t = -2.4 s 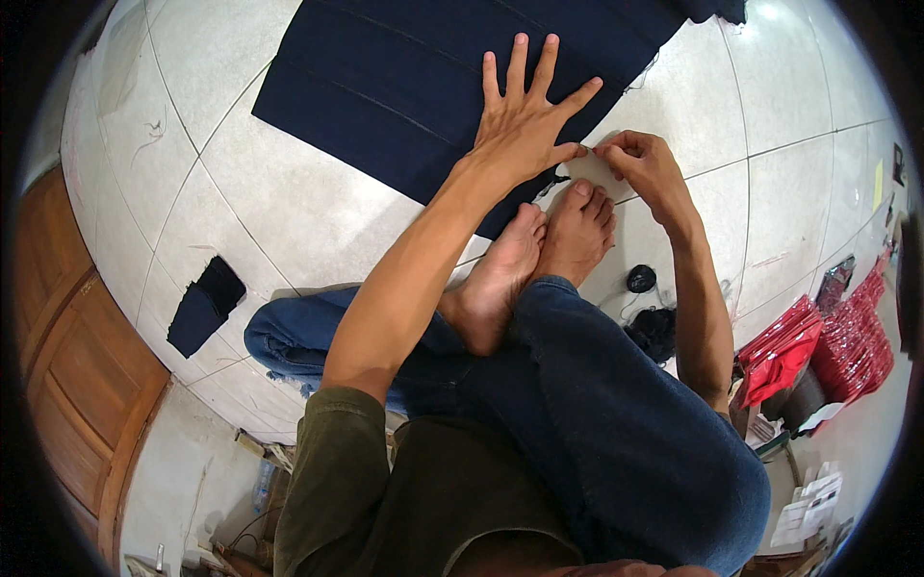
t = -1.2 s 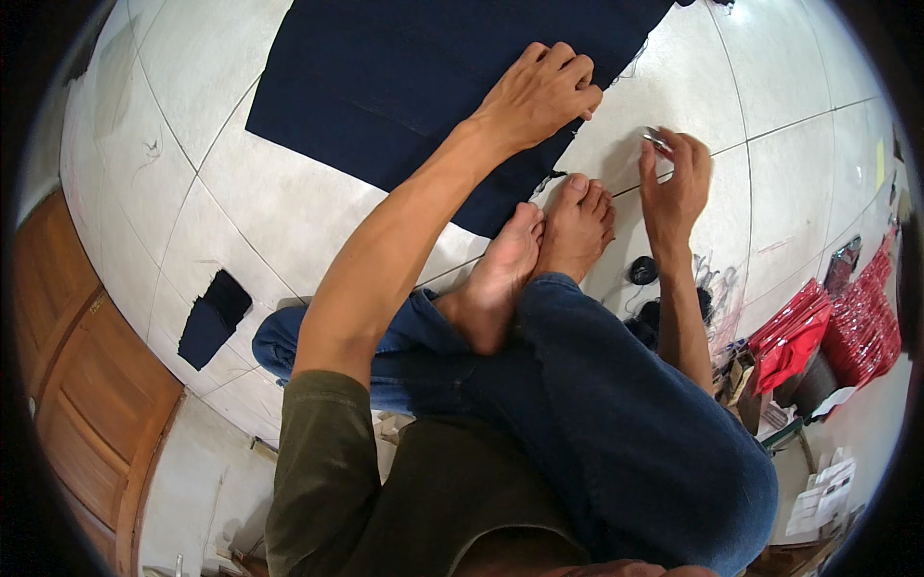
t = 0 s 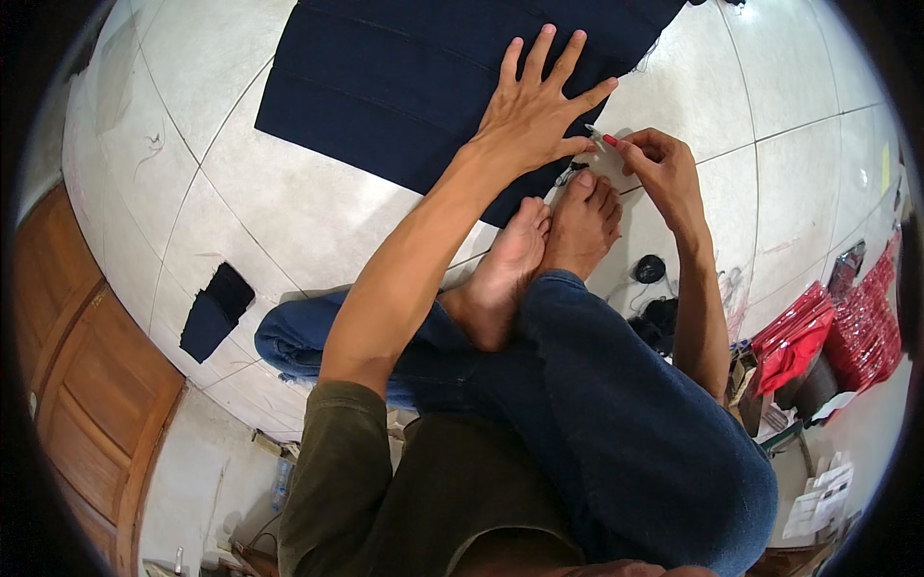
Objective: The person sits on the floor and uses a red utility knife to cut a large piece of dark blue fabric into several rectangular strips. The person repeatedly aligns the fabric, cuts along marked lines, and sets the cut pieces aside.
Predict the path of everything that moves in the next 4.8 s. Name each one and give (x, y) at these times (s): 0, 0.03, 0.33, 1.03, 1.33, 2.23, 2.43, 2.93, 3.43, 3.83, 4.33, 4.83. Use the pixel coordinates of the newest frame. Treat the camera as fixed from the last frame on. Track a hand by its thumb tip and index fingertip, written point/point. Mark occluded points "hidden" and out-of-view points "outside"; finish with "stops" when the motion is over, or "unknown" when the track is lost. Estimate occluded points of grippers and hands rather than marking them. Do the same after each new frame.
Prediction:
red thread snips: (608, 140) (607, 140) (605, 134) (686, 158) (686, 158) (686, 158) (686, 158) (686, 158) (684, 151) (702, 139) (685, 101) (695, 123)
left hand: (590, 143)/(616, 91) (589, 143)/(617, 92) (592, 143)/(622, 91) (604, 89)/(596, 77) (597, 81)/(585, 68) (598, 83)/(587, 69) (604, 88)/(595, 74) (560, 118)/(562, 84) (639, 168)/(634, 154) (646, 115)/(635, 106) (643, 126)/(639, 117) (657, 166)/(654, 153)
right hand: (626, 144)/(623, 146) (625, 143)/(621, 147) (622, 136)/(614, 140) (582, 128)/(594, 128) (591, 120)/(593, 124) (595, 102)/(592, 111) (637, 119)/(623, 115) (668, 229)/(667, 235) (680, 167)/(694, 152) (698, 149)/(706, 135) (683, 106)/(693, 92) (684, 123)/(698, 108)

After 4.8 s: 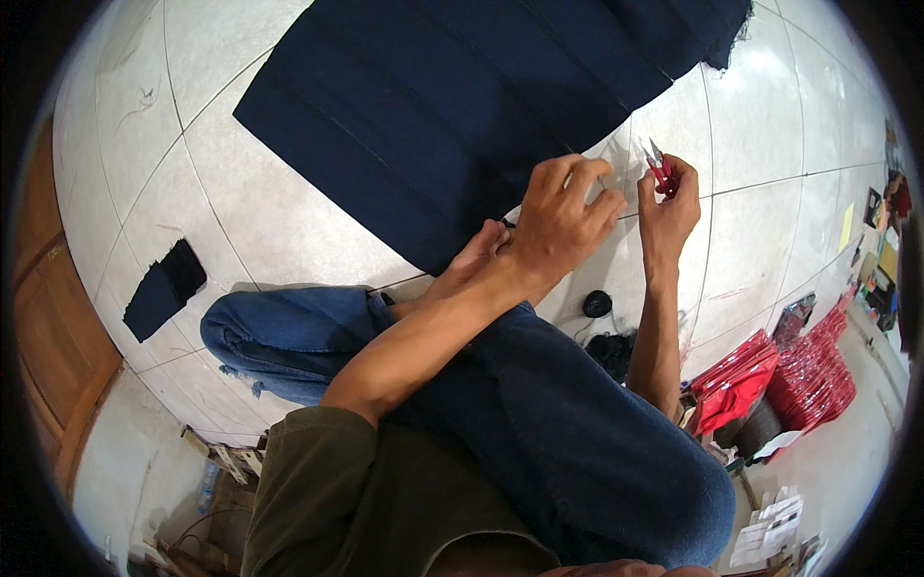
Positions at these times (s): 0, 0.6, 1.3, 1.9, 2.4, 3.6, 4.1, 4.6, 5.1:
red thread snips: (660, 170) (692, 186) (627, 164) hidden hidden (635, 184) (655, 210) (668, 189) (644, 139)
left hand: (619, 205)/(617, 193) (614, 252)/(620, 238) (588, 166)/(594, 109) (584, 169)/(597, 107) (584, 169)/(596, 107) (578, 133)/(594, 129) (603, 201)/(607, 169) (608, 174)/(601, 161) (612, 194)/(616, 177)
right hand: (649, 171)/(664, 159) (681, 180)/(693, 170) (627, 172)/(625, 169) (590, 166)/(589, 169) (592, 164)/(588, 168) (623, 190)/(632, 183) (640, 210)/(664, 195) (654, 182)/(667, 170) (631, 146)/(642, 127)

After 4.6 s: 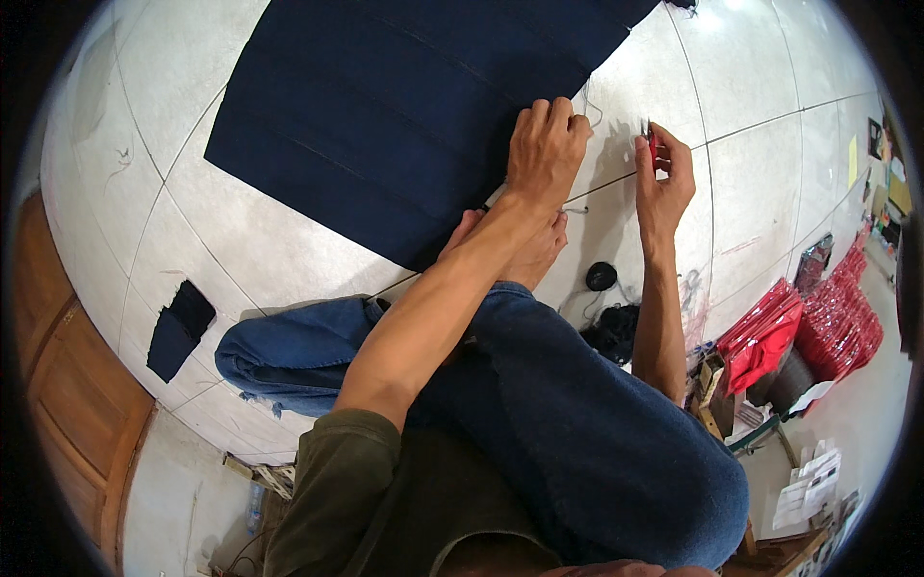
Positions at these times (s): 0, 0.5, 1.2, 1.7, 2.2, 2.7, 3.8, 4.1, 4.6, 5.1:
red thread snips: (651, 146) (613, 96) (603, 90) (627, 121) (621, 114) (641, 113) (643, 129) (652, 135) (665, 145) (678, 156)
left hand: (589, 139)/(579, 127) (594, 160)/(595, 142) (584, 157)/(586, 154) (585, 160)/(585, 149) (584, 160)/(585, 149) (590, 179)/(588, 166) (608, 312)/(601, 308) (607, 311)/(600, 298) (599, 178)/(635, 174) (560, 96)/(560, 87)
right hand: (639, 140)/(651, 125) (608, 106)/(615, 84) (600, 100)/(606, 80) (619, 123)/(628, 102) (617, 120)/(624, 101) (626, 105)/(636, 88) (642, 135)/(643, 112) (647, 144)/(655, 126) (658, 127)/(658, 114) (545, 120)/(551, 126)

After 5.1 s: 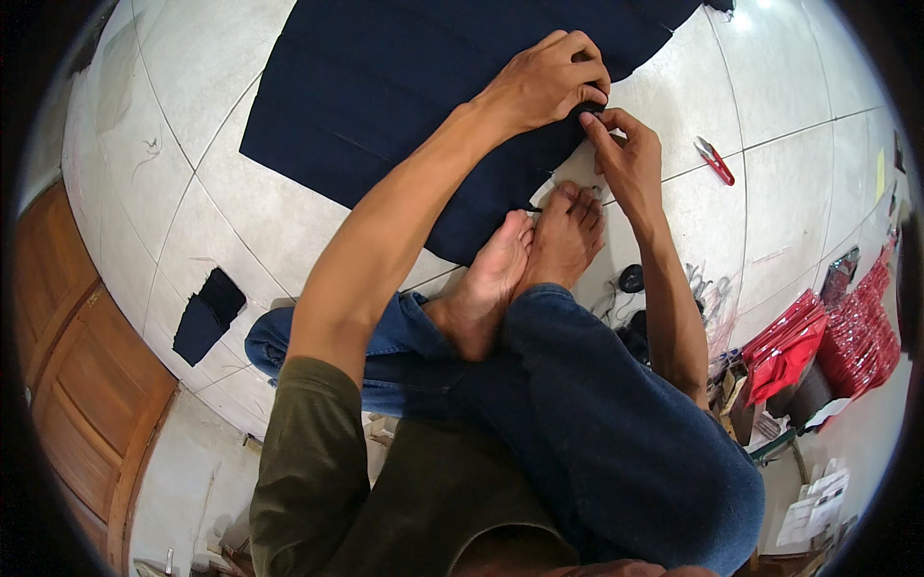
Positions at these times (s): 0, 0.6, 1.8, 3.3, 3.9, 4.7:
left hand: (599, 97)/(599, 88) (595, 83)/(591, 73) (647, 78)/(640, 87) (581, 63)/(573, 69) (565, 40)/(557, 49) (559, 50)/(565, 71)
right hand: (584, 121)/(589, 127) (599, 97)/(594, 105) (652, 148)/(651, 140) (547, 179)/(564, 148) (599, 176)/(615, 150) (538, 203)/(523, 180)

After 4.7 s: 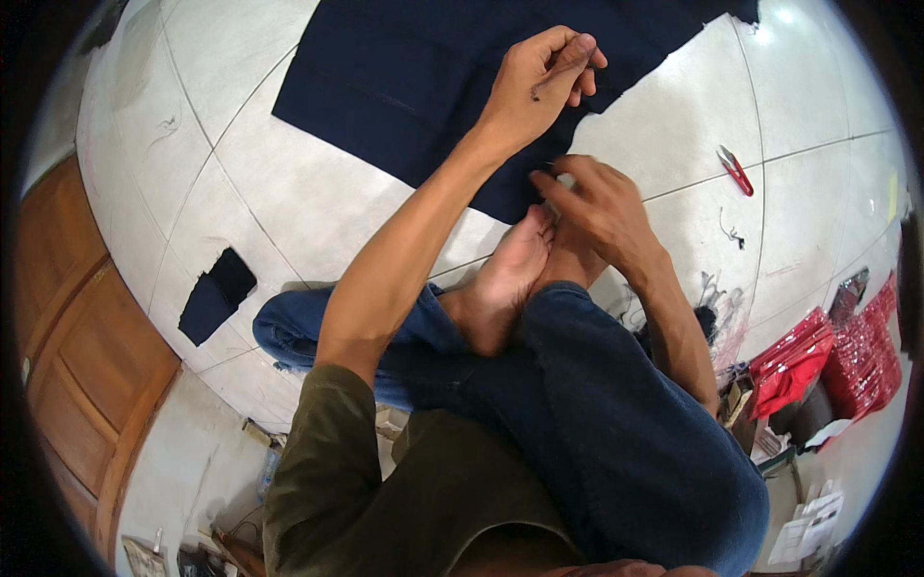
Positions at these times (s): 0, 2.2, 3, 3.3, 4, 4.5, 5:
coil of dark thread: hidden hidden hidden (650, 186) (682, 235) (619, 153) (653, 194)
left hand: (596, 49)/(600, 71) (527, 42)/(438, 10) (501, 22)/(393, 20) (496, 15)/(396, 12) (475, 29)/(389, 22) (472, 27)/(383, 22) (473, 23)/(382, 27)
right hand: (563, 200)/(550, 175) (702, 250)/(718, 279) (604, 247)/(595, 255) (625, 193)/(645, 186) (650, 233)/(674, 254) (565, 143)/(598, 150) (630, 264)/(643, 290)

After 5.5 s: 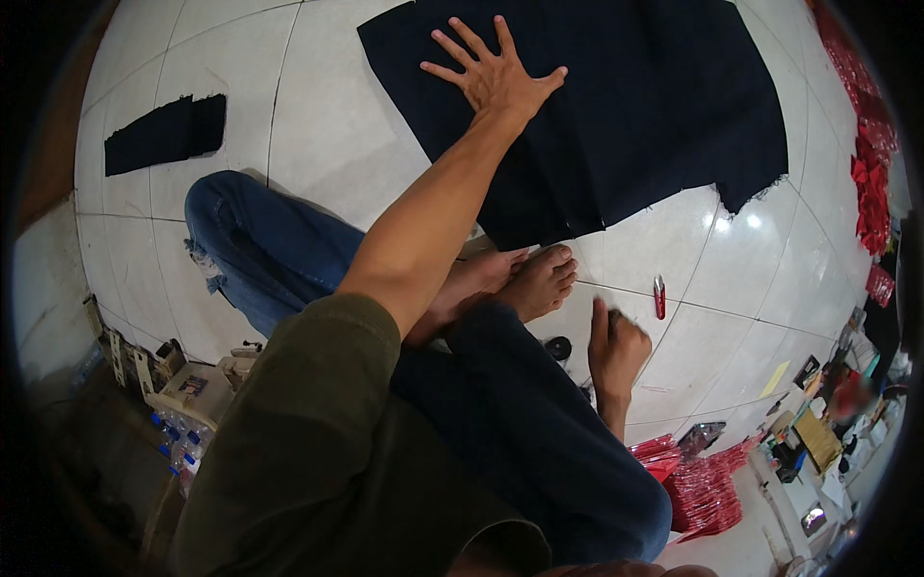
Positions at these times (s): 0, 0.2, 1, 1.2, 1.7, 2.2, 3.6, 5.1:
coil of dark thread: (614, 316) (619, 365) (625, 362) (620, 345) (607, 301) hidden (615, 240) (631, 319)
right hand: (598, 303)/(604, 329) (599, 355)/(607, 379) (608, 349)/(610, 370) (575, 358)/(583, 380) (587, 288)/(598, 318) (549, 336)/(556, 361) (578, 228)/(597, 234) (609, 306)/(617, 330)

